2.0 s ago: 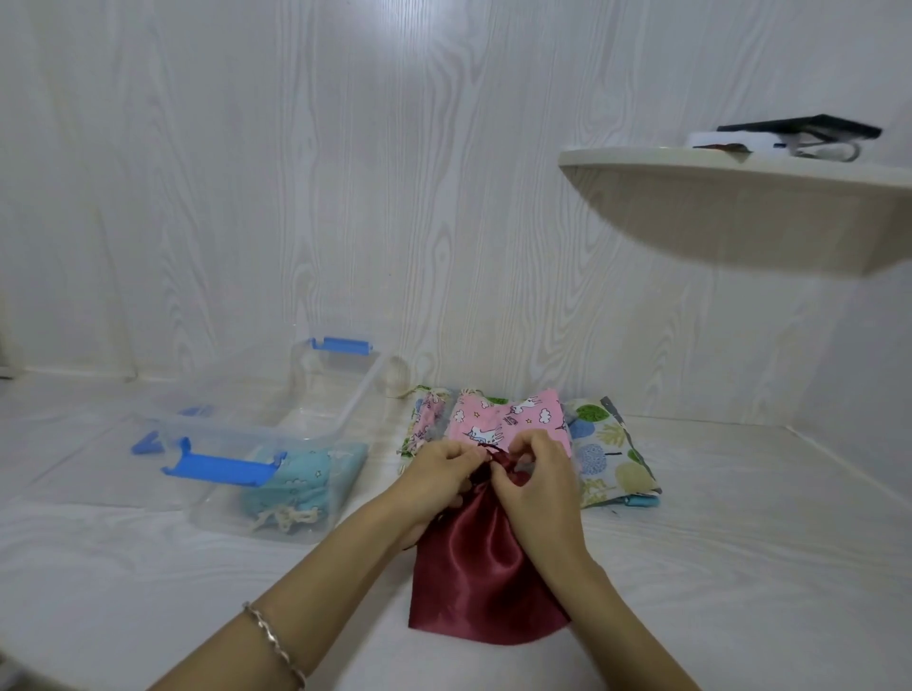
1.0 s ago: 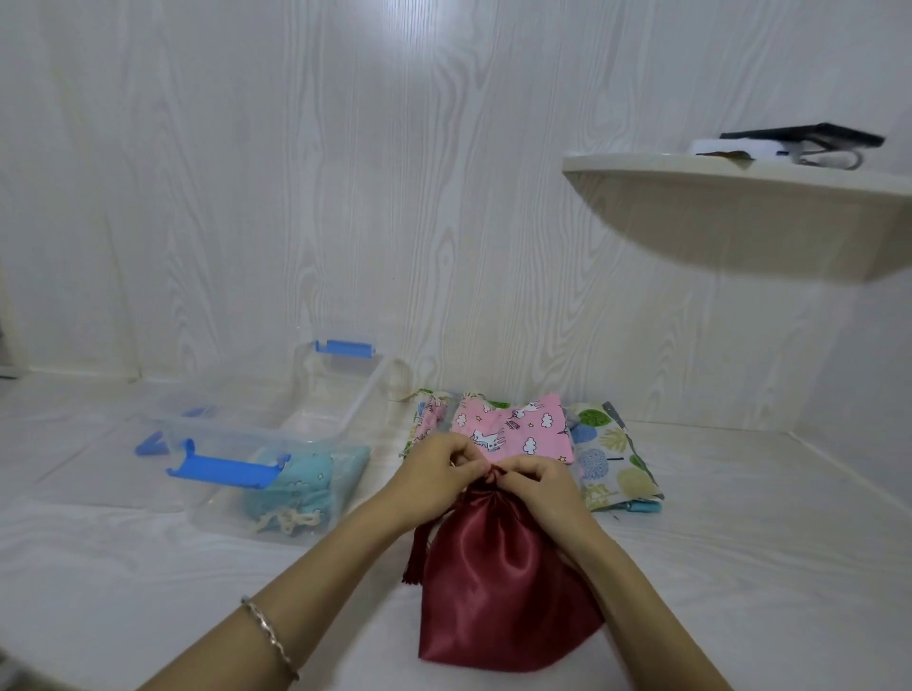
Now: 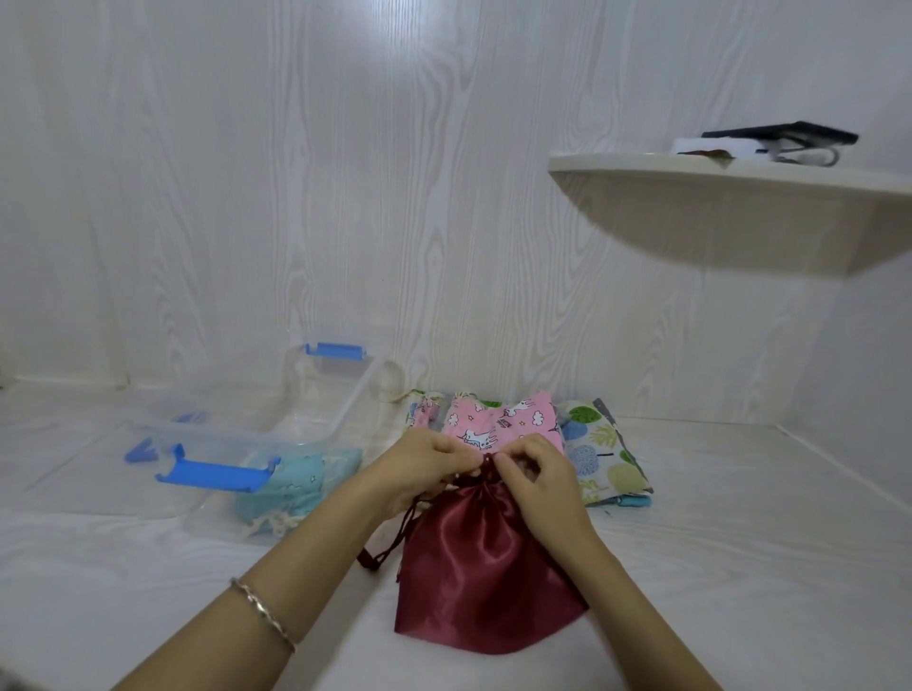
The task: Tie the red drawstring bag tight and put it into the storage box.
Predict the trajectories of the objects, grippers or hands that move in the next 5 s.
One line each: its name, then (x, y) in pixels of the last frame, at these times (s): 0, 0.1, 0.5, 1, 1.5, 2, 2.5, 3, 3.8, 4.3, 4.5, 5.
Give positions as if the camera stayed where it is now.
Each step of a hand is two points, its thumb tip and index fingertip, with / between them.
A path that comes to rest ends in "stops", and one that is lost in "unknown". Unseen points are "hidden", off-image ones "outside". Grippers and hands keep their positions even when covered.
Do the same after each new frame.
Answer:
red satin drawstring bag: (484, 573) (490, 563) (491, 562) (485, 566) (479, 569) (481, 569) (482, 571) (480, 569) (484, 581) (497, 559) (498, 558) (503, 573)
left hand: (483, 461)/(487, 470) (466, 463)/(470, 462) (455, 452)/(457, 458) (453, 467)/(459, 473) (469, 453)/(487, 432) (473, 472)/(466, 440) (480, 470)/(476, 469) (471, 450)/(477, 461) (483, 457)/(476, 471) (435, 471)/(424, 491) (441, 468)/(442, 489) (460, 523)/(470, 472)
right hand: (495, 458)/(494, 464) (511, 457)/(513, 469) (517, 474)/(524, 489) (464, 472)/(490, 471) (470, 459)/(470, 468) (484, 468)/(464, 439) (487, 471)/(476, 474) (485, 458)/(498, 447) (481, 462)/(477, 462) (543, 461)/(541, 481) (540, 463)/(537, 479) (526, 465)/(519, 431)

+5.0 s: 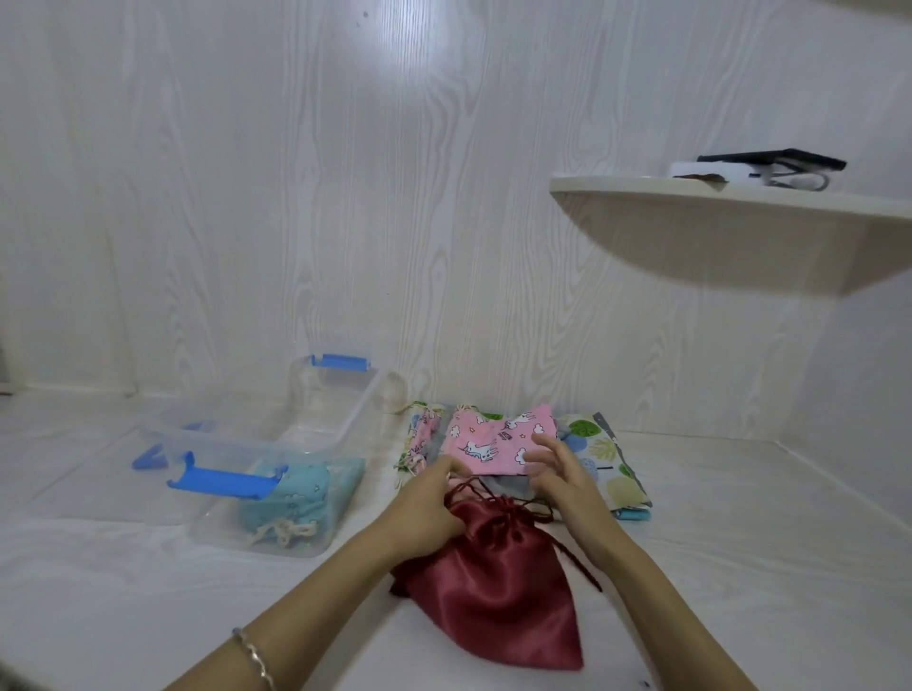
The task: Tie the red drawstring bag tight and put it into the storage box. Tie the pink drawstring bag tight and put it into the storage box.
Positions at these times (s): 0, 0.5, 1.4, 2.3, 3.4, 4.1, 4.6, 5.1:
red satin drawstring bag: (503, 584) (503, 489) (319, 342) (313, 394) (318, 474) (306, 469) (297, 465) (297, 465)
left hand: (461, 533)/(471, 483) (483, 483)/(474, 417) (291, 326)/(297, 331) (303, 379)/(296, 382) (289, 471)/(312, 467) unknown
right hand: (527, 476)/(520, 443) (499, 428)/(483, 404) (323, 296)/(326, 279) (330, 353)/(329, 343) (328, 453)/(341, 457) unknown

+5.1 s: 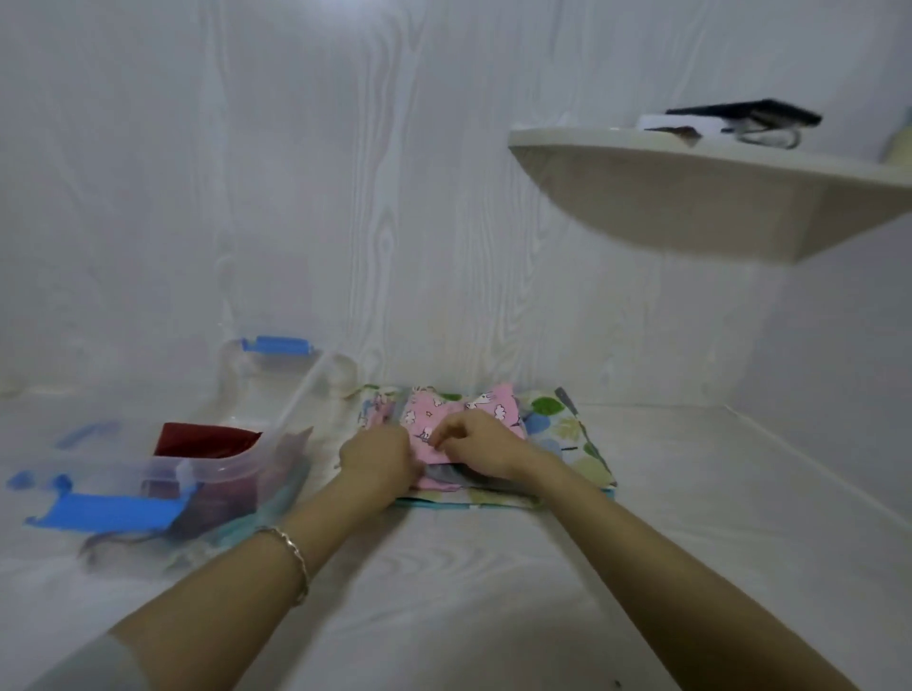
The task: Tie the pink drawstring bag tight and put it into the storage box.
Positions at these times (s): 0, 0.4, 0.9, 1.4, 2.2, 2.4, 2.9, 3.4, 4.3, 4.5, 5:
pink unicorn drawstring bag: (453, 417) (497, 427) (464, 484) (451, 522) (431, 618) (429, 616) (433, 593) (425, 597) (430, 603) (431, 604) (427, 586)
left hand: (414, 461)/(398, 447) (436, 425)/(428, 417) (395, 397)/(424, 434) (362, 399)/(394, 418) (439, 390)/(447, 442) (428, 393)/(411, 464) (442, 463)/(410, 508) (439, 452)/(429, 491) (437, 461)/(441, 474) (441, 468)/(443, 484) (404, 419)/(417, 450)
right hand: (452, 449)/(432, 452) (436, 439)/(413, 411) (478, 376)/(446, 377) (532, 402)/(523, 403) (398, 464)/(425, 494) (406, 448)/(421, 498) (434, 439)/(430, 462) (445, 478)/(427, 451) (439, 488)/(434, 460) (434, 503)/(438, 471) (478, 419)/(460, 424)

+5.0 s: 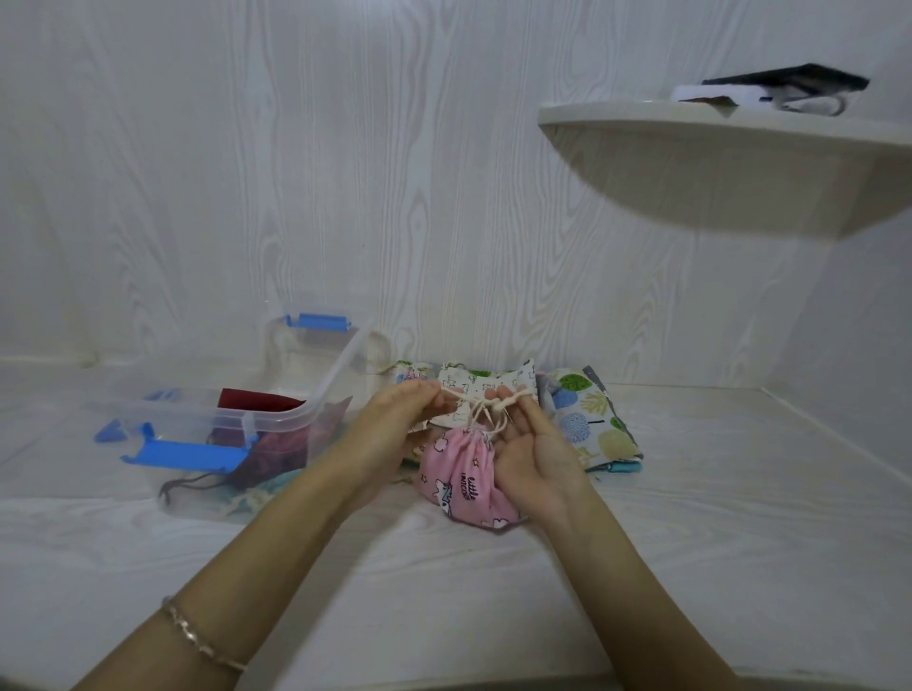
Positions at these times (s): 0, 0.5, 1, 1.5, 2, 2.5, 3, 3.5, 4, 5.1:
pink unicorn drawstring bag: (467, 482) (473, 510) (476, 511) (475, 507) (472, 513) (472, 514) (472, 505) (467, 505) (475, 502) (474, 520)
left hand: (437, 385)/(450, 413) (440, 397)/(436, 424) (479, 436)/(471, 411) (444, 452)/(476, 449) (469, 451)/(458, 466) (474, 455)/(465, 463) (463, 434)/(460, 453) (462, 435)/(462, 450) (454, 436)/(450, 440) (458, 468)/(472, 445)
right hand: (507, 387)/(490, 390) (490, 414)/(473, 431) (470, 435)/(468, 458) (475, 436)/(472, 453) (461, 460)/(476, 442) (476, 452)/(474, 464) (460, 443)/(477, 423) (458, 445)/(458, 424) (495, 438)/(508, 478) (454, 472)/(453, 480)

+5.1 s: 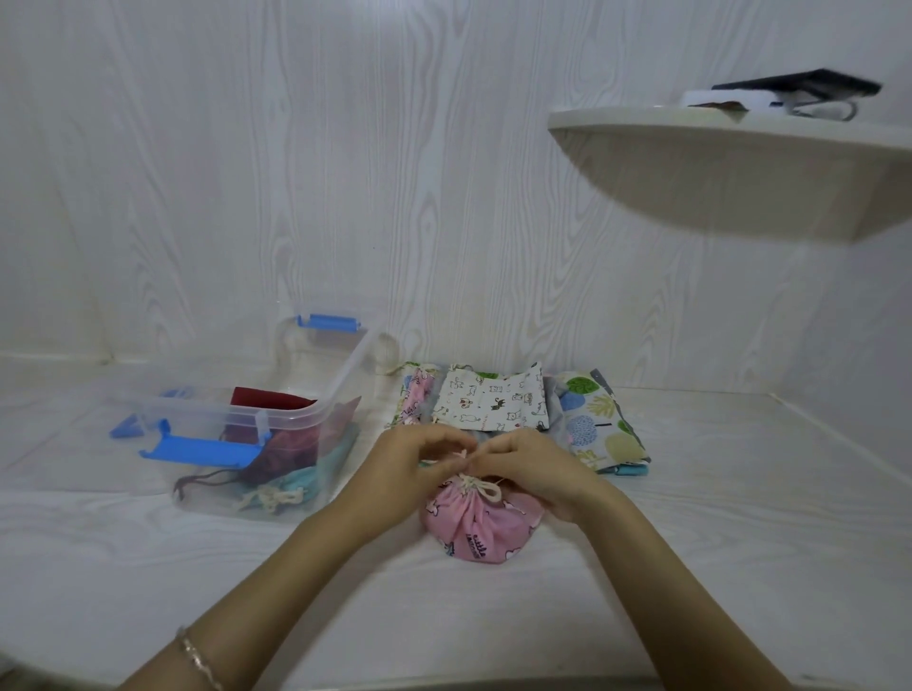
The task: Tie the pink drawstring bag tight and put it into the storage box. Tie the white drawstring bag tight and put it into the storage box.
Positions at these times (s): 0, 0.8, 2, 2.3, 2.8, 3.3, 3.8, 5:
pink unicorn drawstring bag: (482, 520) (475, 527) (473, 516) (478, 515) (485, 383) (329, 258) (291, 394) (306, 427)
left hand: (466, 468)/(480, 446) (457, 475)/(461, 448) (463, 454)/(466, 459) (439, 461)/(444, 471) (440, 316)/(504, 411) (279, 184)/(356, 263) (277, 320)/(284, 349) (446, 429)/(451, 396)
right hand: (462, 472)/(461, 480) (467, 468)/(462, 483) (463, 452)/(469, 459) (489, 469)/(489, 471) (475, 349)/(468, 318) (327, 245)/(327, 215) (256, 385)/(268, 373) (485, 413)/(464, 414)

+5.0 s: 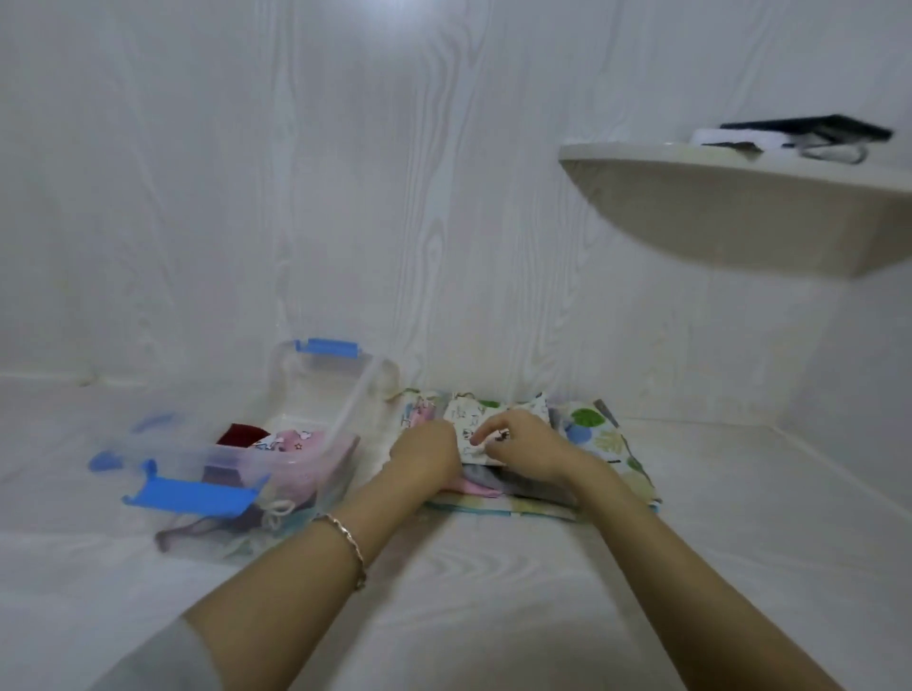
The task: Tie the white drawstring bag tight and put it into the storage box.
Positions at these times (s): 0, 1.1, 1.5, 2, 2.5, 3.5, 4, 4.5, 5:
white printed drawstring bag: (487, 423) (490, 468) (499, 470) (490, 537) (485, 547) (500, 541) (493, 537) (497, 540) (486, 516)
left hand: (451, 464)/(455, 428) (451, 431)/(473, 476) (405, 426)/(449, 451) (518, 434)/(542, 462) (492, 413)/(479, 487) (500, 513)/(496, 526) (510, 518)/(488, 534) (499, 508)/(489, 534) (445, 476)/(455, 498)
right hand: (493, 448)/(471, 449) (527, 453)/(504, 452) (584, 436)/(559, 433) (476, 499)/(462, 500) (480, 473)/(495, 519) (485, 504)/(495, 485) (510, 509)/(490, 521) (487, 501)/(474, 484) (549, 458)/(514, 458)

